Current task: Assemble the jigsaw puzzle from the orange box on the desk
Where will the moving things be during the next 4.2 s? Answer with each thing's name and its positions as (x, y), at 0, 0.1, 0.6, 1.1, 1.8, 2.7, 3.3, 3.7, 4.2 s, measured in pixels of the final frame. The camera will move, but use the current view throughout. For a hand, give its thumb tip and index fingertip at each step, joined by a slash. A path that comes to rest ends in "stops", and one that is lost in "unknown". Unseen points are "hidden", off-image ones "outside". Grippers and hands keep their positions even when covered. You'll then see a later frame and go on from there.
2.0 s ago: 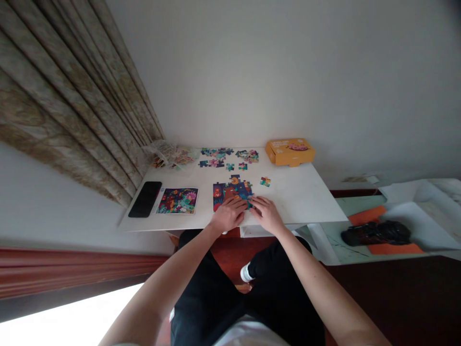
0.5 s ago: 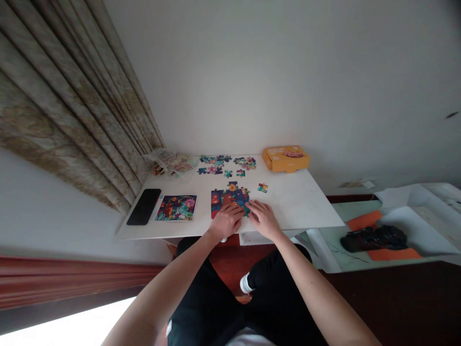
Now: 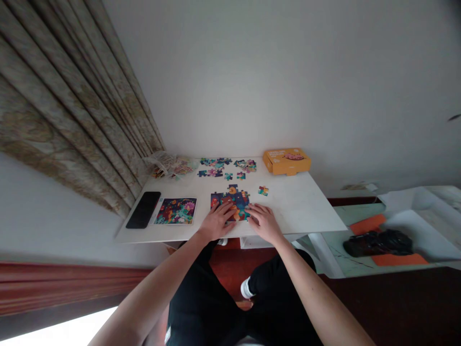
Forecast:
orange and teal puzzle piece: (264, 190) (264, 190) (264, 191) (264, 195) (244, 221) (238, 224) stops
left hand: (234, 222)/(238, 211) (234, 222)/(237, 212) (221, 209)/(227, 205) (217, 211)/(226, 207) (226, 216)/(231, 207) (228, 222)/(233, 213) (234, 229)/(244, 222) (234, 229)/(244, 221) (231, 220)/(236, 209)
right hand: (249, 218)/(244, 211) (251, 213)/(248, 207) (262, 193)/(263, 184) (263, 198)/(261, 192) (244, 225)/(242, 219) (240, 228)/(235, 223) (248, 211)/(246, 204) (248, 212)/(245, 205) (252, 198)/(250, 196)

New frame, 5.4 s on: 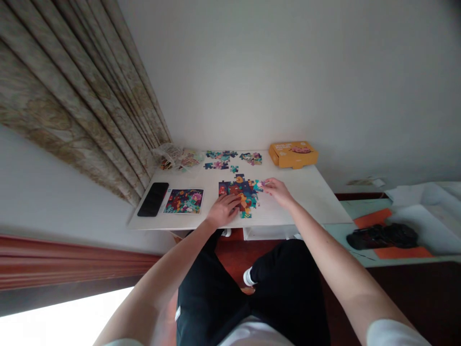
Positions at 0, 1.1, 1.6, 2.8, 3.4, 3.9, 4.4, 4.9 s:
teal and pink puzzle piece: (259, 185) (258, 210) (255, 211) stops
green multicolored puzzle piece: hidden hidden hidden hidden (252, 159) (258, 168) (265, 164) hidden
left hand: (238, 209)/(242, 203) (249, 219)/(257, 213) (248, 220)/(256, 213) (233, 207)/(235, 197) (228, 200)/(231, 196) (241, 169)/(244, 164) (237, 164)/(241, 157) (248, 165)/(250, 162)
right hand: (259, 186)/(262, 184) (256, 210)/(255, 207) (257, 211)/(253, 208) (247, 174)/(246, 173) (247, 159)/(253, 154) (253, 170)/(254, 167) (262, 166)/(263, 162) (255, 166)/(257, 161)

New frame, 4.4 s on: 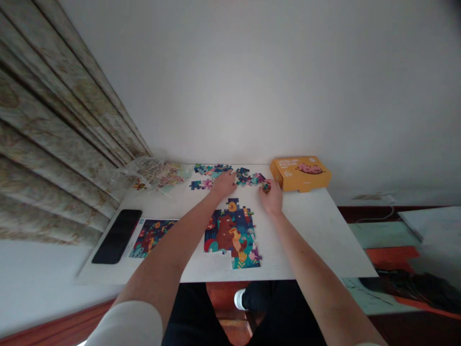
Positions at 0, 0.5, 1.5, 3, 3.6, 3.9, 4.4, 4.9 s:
teal leaf-patterned puzzle piece: hidden hidden hidden (230, 230) (224, 258) (223, 261) (223, 261) (227, 262)
left hand: (232, 184)/(236, 173) (245, 186)/(247, 180) (243, 181)/(245, 175) unknown
right hand: (262, 187)/(264, 181) (253, 186)/(256, 179) (254, 176)/(259, 175) (235, 226)/(237, 211) (227, 263)/(223, 252) (228, 265)/(223, 258) (243, 248)/(239, 238) (243, 249)/(239, 237)

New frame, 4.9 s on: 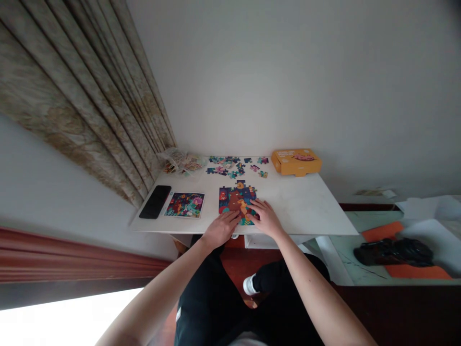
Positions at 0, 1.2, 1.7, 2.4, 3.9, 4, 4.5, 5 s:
blue leafy corner puzzle piece: hidden hidden hidden (218, 164) (225, 217) stops
left hand: (235, 225)/(244, 218) (233, 227)/(245, 221) (238, 232)/(242, 221) (221, 169)/(224, 162) (226, 219)/(231, 216) (226, 220)/(230, 217) (226, 223)/(231, 219) (229, 228)/(234, 220)
right hand: (248, 214)/(245, 206) (248, 214)/(245, 207) (249, 214)/(245, 207) (253, 199)/(253, 194) (247, 211)/(247, 199) stops

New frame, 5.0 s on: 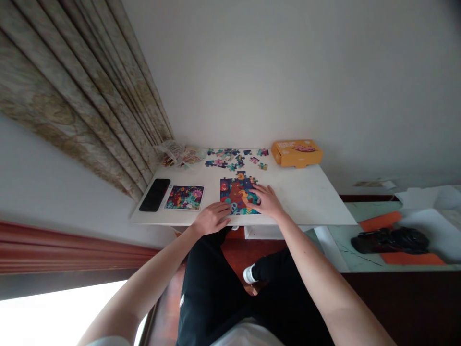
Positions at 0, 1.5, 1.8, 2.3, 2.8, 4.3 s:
left hand: (229, 220)/(233, 212) (227, 220)/(233, 216) (233, 214)/(237, 206) (237, 207)/(240, 194) (237, 207)/(240, 195) (245, 204)/(246, 191)
right hand: (247, 203)/(247, 192) (246, 206)/(247, 192) (247, 201)/(248, 191) (257, 188)/(259, 183) (250, 195)/(252, 187) (257, 194)/(255, 192)

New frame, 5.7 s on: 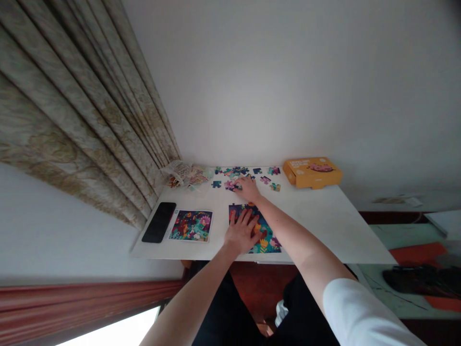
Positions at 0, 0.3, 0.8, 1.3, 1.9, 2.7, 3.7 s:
left hand: (261, 232)/(258, 216) (261, 232)/(258, 216) (248, 199)/(246, 191) (233, 184)/(233, 177) (254, 187)/(252, 180) (235, 194)/(239, 190) (234, 195)/(235, 192)
right hand: (236, 187)/(235, 183) (271, 188)/(269, 186) (275, 197)/(274, 191) (275, 196)/(275, 190) (276, 196)/(274, 191) (275, 197)/(274, 193) (262, 178)/(261, 173)

